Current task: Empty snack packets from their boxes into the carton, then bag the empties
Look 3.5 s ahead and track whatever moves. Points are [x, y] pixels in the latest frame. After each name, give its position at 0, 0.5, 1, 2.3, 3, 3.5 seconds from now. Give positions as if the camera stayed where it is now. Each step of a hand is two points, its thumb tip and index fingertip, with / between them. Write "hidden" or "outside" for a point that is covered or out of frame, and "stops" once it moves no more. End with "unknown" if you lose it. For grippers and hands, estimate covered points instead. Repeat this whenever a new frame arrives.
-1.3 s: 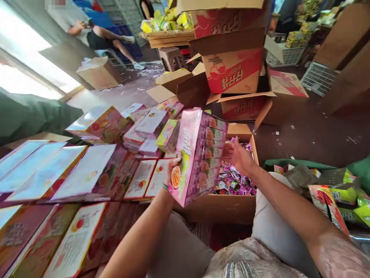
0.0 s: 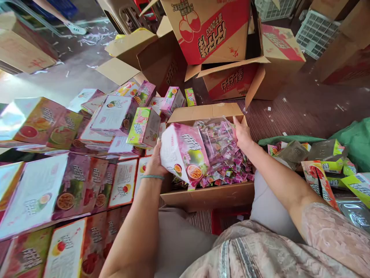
purple passion fruit snack box: [190, 153] [200, 151] [165, 129] hidden hidden hidden
red and white snack box with clear tray: [142, 176] [142, 176] [142, 176] [142, 176] [154, 172] [133, 177]
left hand: [169, 137]/[175, 142] [188, 145]/[187, 153] [165, 138]/[164, 131] [119, 175]/[121, 177] [167, 179]/[152, 174] [135, 184]/[121, 179]

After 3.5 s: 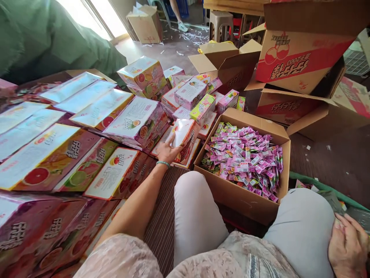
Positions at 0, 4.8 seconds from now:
red and white snack box with clear tray: [182, 141] [230, 137]
left hand: [182, 146]/[173, 137] [225, 125]/[227, 124]
right hand: [331, 221]/[341, 211] [242, 156]/[237, 156]

